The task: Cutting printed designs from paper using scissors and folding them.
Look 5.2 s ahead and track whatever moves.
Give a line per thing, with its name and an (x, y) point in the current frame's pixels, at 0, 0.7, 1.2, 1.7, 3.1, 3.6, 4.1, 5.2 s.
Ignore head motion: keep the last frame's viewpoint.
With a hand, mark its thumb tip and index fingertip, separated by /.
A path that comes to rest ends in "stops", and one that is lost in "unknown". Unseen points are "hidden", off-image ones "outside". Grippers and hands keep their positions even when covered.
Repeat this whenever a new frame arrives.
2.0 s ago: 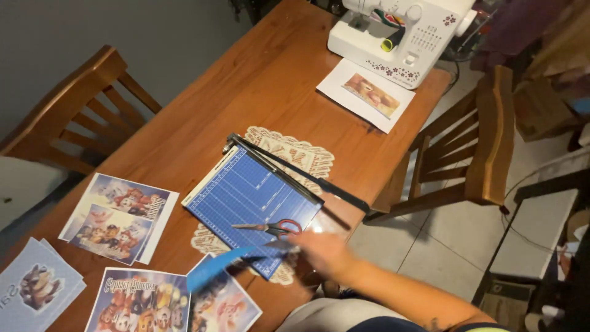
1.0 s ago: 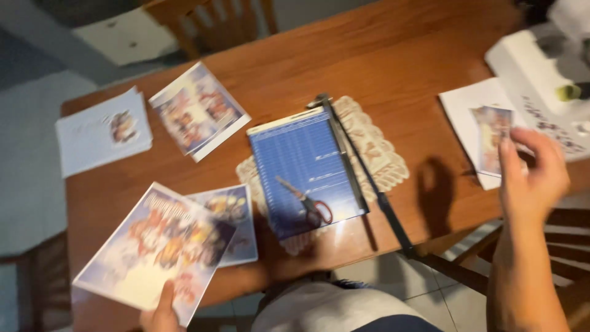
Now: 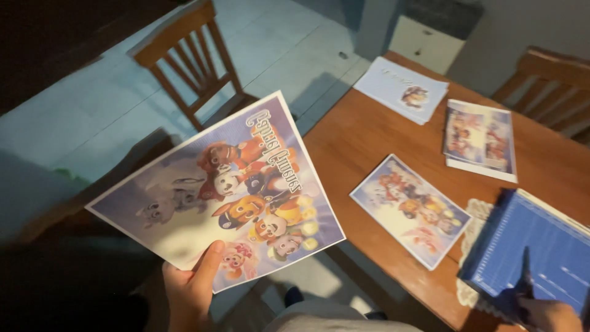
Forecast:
squarish Paw Patrol printed sheet: (230, 194) (217, 156) (230, 154) (231, 153) (229, 155) (235, 152) (249, 166) (275, 193)
red and black scissors: (525, 284) (329, 210) (325, 206) (323, 205) (327, 206) (333, 208) (341, 211) (350, 208)
left hand: (220, 245)/(210, 224) (218, 194)/(211, 191) (227, 191)/(215, 182) (227, 190)/(212, 178) (230, 189)/(220, 180) (234, 187)/(227, 180) (248, 199)/(253, 199) (262, 218)/(251, 200)
right hand: (513, 293)/(523, 320) (326, 230)/(330, 234) (320, 224)/(328, 226) (316, 224)/(326, 225) (321, 225)/(336, 232) (325, 227)/(341, 233) (327, 221)/(345, 227) (337, 223)/(354, 227)

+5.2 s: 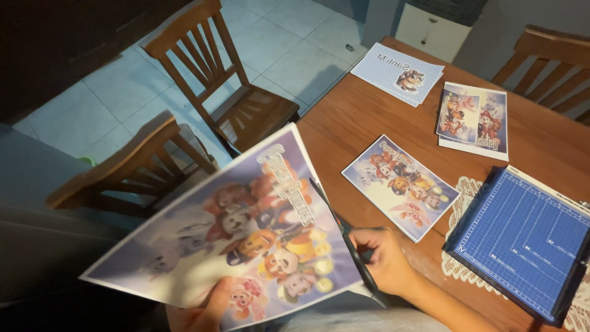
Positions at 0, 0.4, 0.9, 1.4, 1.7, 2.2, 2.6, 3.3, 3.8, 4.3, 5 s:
squarish Paw Patrol printed sheet: (242, 238) (253, 241) (268, 251) (261, 251) (266, 240) (312, 230) (399, 219) (343, 120) (334, 125) (419, 144) (484, 97)
red and black scissors: (348, 240) (352, 238) (359, 243) (351, 241) (349, 199) (442, 143) (441, 141) (470, 180) (477, 217) (513, 199) (462, 249)
left hand: (231, 280)/(210, 257) (240, 282)/(223, 256) (255, 287)/(231, 267) (252, 285)/(241, 278) (240, 280)/(235, 258) (280, 248)/(283, 241) (349, 199)/(346, 194) (357, 179)/(353, 177) (338, 193)/(335, 192) (393, 174)/(395, 174) (431, 130)/(433, 111)
right hand: (335, 264)/(358, 264) (335, 255)/(364, 259) (335, 256)/(346, 253) (323, 249)/(342, 249) (341, 230)/(350, 231) (399, 171)/(407, 159) (429, 169)/(437, 157) (457, 205)/(446, 206) (476, 245)/(469, 243) (481, 203)/(482, 205) (439, 239)/(440, 253)

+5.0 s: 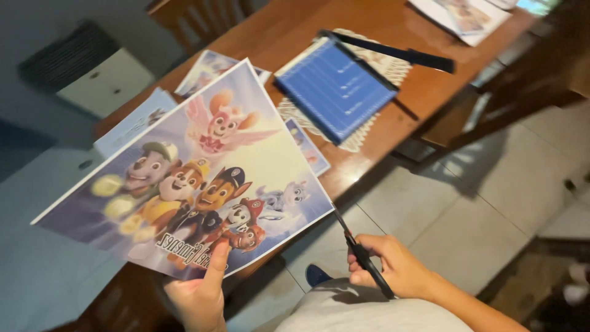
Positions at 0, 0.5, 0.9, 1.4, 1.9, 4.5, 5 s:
squarish Paw Patrol printed sheet: (203, 180) (291, 259) (383, 308) (396, 287) (381, 272) hidden hidden
red and black scissors: (356, 247) outside outside outside outside outside outside
left hand: (226, 243)/(203, 234) outside outside outside outside unknown
right hand: (347, 276)/(356, 264) outside outside outside outside outside outside

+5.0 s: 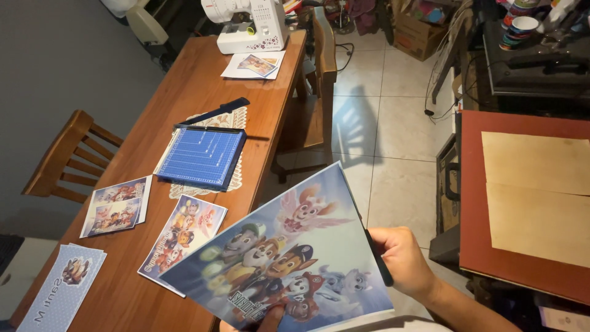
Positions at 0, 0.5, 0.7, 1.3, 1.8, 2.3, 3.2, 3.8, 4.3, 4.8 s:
squarish Paw Patrol printed sheet: hidden (302, 262) (296, 240) (283, 243) (100, 230) (78, 210) (106, 215) stops
red and black scissors: (374, 253) (385, 259) (391, 204) (335, 207) (255, 190) (247, 183) (216, 155) stops
right hand: (344, 267)/(343, 252) (357, 256)/(347, 243) (393, 249)/(371, 238) (335, 220)/(330, 210) (265, 200)/(267, 192) (254, 193)/(259, 183) (220, 191)/(217, 187) (217, 220)/(218, 201) (215, 222)/(219, 205) (215, 217)/(218, 209)

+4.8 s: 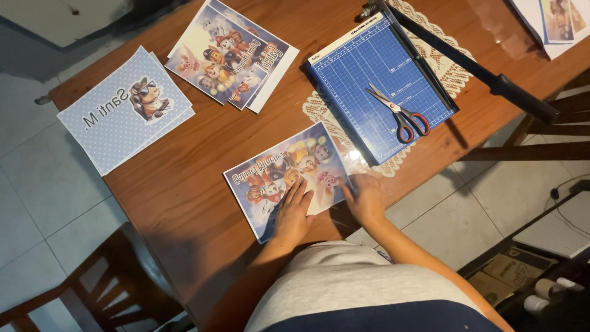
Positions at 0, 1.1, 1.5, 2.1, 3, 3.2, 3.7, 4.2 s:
red and black scissors: (399, 111) (398, 113) hidden hidden (445, 229) (484, 293) outside outside
full-size Paw Patrol printed sheet: (288, 180) (276, 152) (295, 141) (326, 121) (321, 133) hidden hidden hidden
left hand: (313, 219)/(311, 192) (246, 212)/(247, 202) (244, 223)/(242, 203) (249, 213)/(254, 192) (271, 211)/(245, 236) unknown
right hand: (342, 187)/(350, 179) (391, 132)/(397, 115) (401, 129)/(408, 120) (434, 147)/(440, 142) (438, 253)/(428, 232) (476, 320)/(471, 299) outside outside

